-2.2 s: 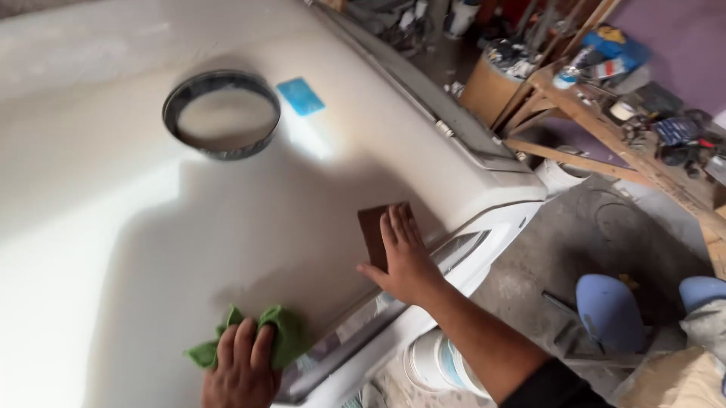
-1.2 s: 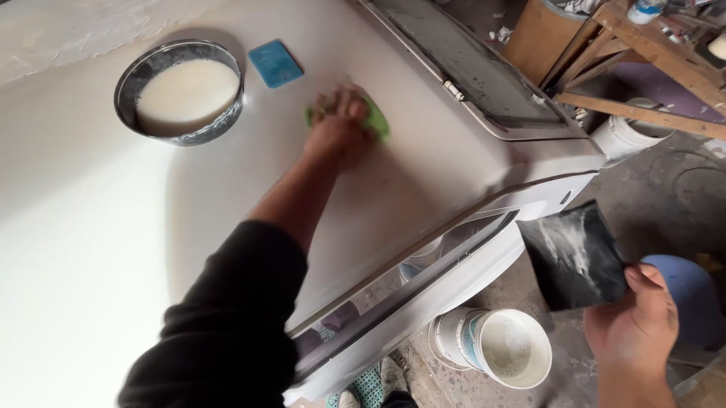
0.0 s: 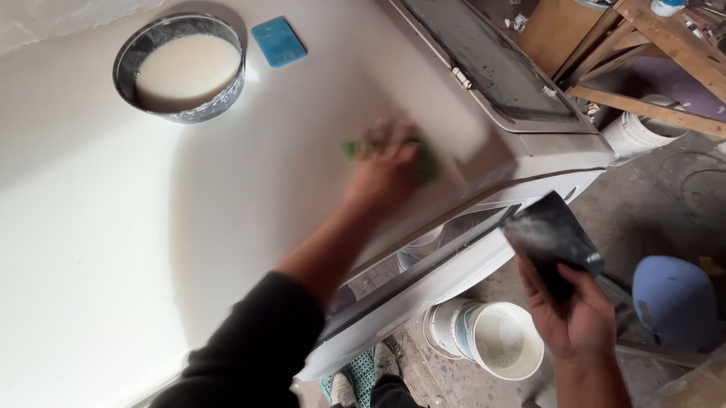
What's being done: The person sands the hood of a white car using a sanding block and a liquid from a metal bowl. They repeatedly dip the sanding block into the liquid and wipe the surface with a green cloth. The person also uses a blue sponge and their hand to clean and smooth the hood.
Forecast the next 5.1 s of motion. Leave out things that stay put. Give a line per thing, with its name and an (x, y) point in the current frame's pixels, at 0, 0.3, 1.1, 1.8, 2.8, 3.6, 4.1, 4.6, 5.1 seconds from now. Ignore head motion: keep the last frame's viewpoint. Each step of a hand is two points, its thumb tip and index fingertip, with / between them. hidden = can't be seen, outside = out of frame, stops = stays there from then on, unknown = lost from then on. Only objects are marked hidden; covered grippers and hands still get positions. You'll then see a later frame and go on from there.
green cloth: (392, 156) (354, 228) (122, 322) (114, 333) (100, 333) (103, 350) (100, 353) (99, 340) (96, 335)
brown and black sandpaper sheet: (552, 244) (571, 202) (436, 166) (406, 187) (349, 140) (365, 139) (371, 172) (353, 122) (346, 191)
left hand: (393, 173)/(394, 148) (365, 260)/(395, 236) (150, 341)/(130, 317) (146, 341)/(126, 314) (138, 349)/(117, 321) (131, 351)/(111, 322) (132, 357)/(110, 330) (131, 353)/(111, 326) (126, 347)/(107, 321)
right hand: (573, 264)/(556, 233) (573, 210)/(582, 189) (407, 193)/(440, 159) (366, 220)/(411, 168) (324, 199)/(356, 138) (342, 158)/(344, 119) (357, 174)/(351, 149) (338, 144)/(337, 119) (332, 201)/(322, 169)

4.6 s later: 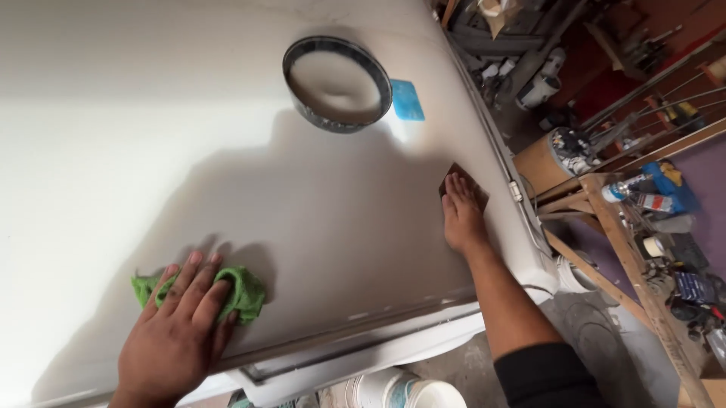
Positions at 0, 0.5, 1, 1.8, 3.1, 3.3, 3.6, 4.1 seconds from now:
green cloth: (206, 292) (209, 287) (208, 289) (215, 294) (216, 302) (219, 285) (219, 289) (224, 279)
brown and black sandpaper sheet: (464, 190) (452, 243) (451, 263) (458, 262) (459, 274) (461, 243) (461, 259) (464, 241)
left hand: (233, 317)/(222, 282) (234, 309)/(222, 277) (236, 309)/(223, 273) (239, 306)/(228, 272) (242, 312)/(230, 279) stops
right hand: (445, 201)/(447, 181) (435, 246)/(436, 217) (432, 269)/(432, 241) (438, 267)/(437, 239) (437, 279)/(437, 250) (443, 276)/(442, 248) stops

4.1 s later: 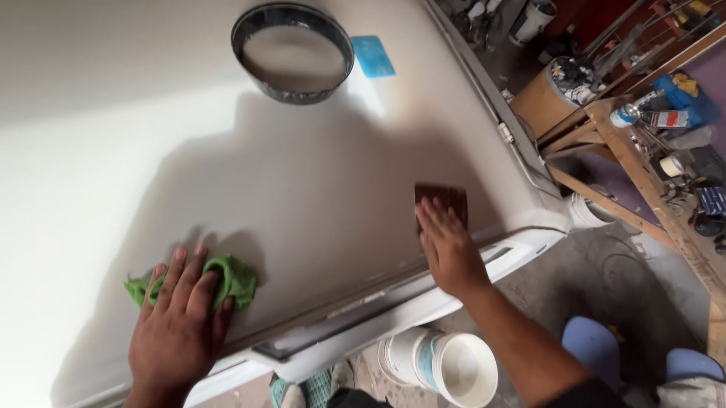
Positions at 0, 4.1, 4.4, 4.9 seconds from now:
green cloth: (198, 283) (260, 303) (239, 311) (229, 318)
brown and black sandpaper sheet: (440, 209) (546, 327) (454, 70) (280, 81)
left hand: (226, 311)/(210, 280) (282, 337)/(293, 297) (260, 331)/(243, 292) (252, 344)/(239, 307)
right hand: (424, 243)/(420, 215) (589, 340)/(556, 316) (464, 87)/(465, 82) (285, 101)/(289, 89)

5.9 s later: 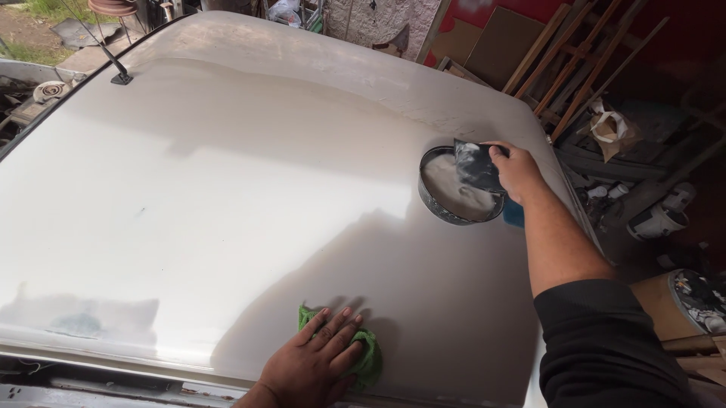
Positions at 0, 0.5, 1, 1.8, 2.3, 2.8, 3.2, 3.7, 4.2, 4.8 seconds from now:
brown and black sandpaper sheet: (478, 165) (446, 179) (450, 177) (454, 173) (447, 189) (443, 182) (444, 179) (449, 183) (453, 189) (456, 190)
right hand: (483, 151)/(473, 151) (451, 195)/(447, 185) (451, 174)/(453, 167) (452, 179)/(452, 173) (453, 199)/(445, 187) (445, 195)/(442, 186) (446, 191)/(448, 188) (453, 181)/(441, 177) (448, 180)/(451, 175) (452, 180)/(451, 174)

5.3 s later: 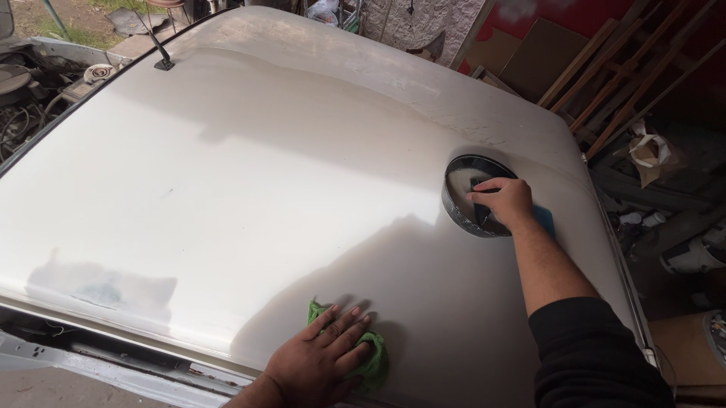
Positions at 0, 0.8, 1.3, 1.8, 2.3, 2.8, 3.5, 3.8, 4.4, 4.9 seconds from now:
brown and black sandpaper sheet: (481, 198) (478, 194) (481, 195) (485, 203) (471, 194) (478, 198) (537, 178) (530, 217) (550, 240) (573, 366)
right hand: (477, 194)/(475, 188) (488, 179)/(480, 175) (486, 192)/(475, 186) (484, 197)/(480, 183) (461, 183)/(465, 181) (474, 187)/(481, 180) (540, 186)/(545, 170) (534, 210)/(533, 199) (564, 251)/(569, 241) (578, 401)/(590, 396)

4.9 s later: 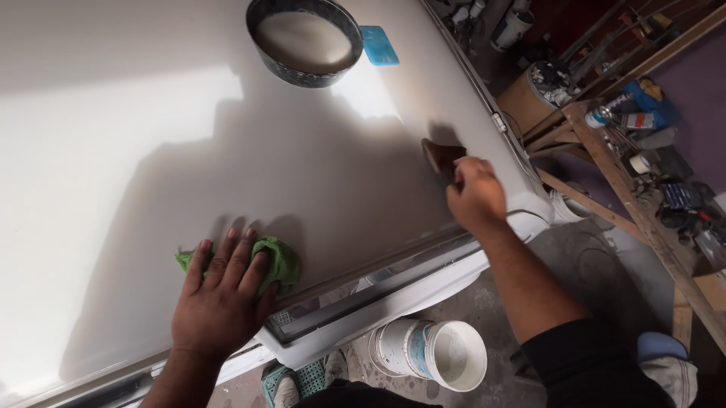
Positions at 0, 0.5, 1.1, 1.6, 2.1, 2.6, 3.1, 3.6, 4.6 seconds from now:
brown and black sandpaper sheet: (444, 159) (438, 155) (438, 154) (433, 168) (425, 183) (433, 161) (432, 158) (432, 177) (437, 155)
right hand: (456, 183)/(462, 174) (428, 172)/(444, 156) (419, 183)/(442, 162) (423, 186)/(441, 163) (422, 190)/(440, 171) (430, 181)/(447, 163) (429, 179)/(440, 161) (429, 181)/(437, 160) (432, 179)/(444, 160)

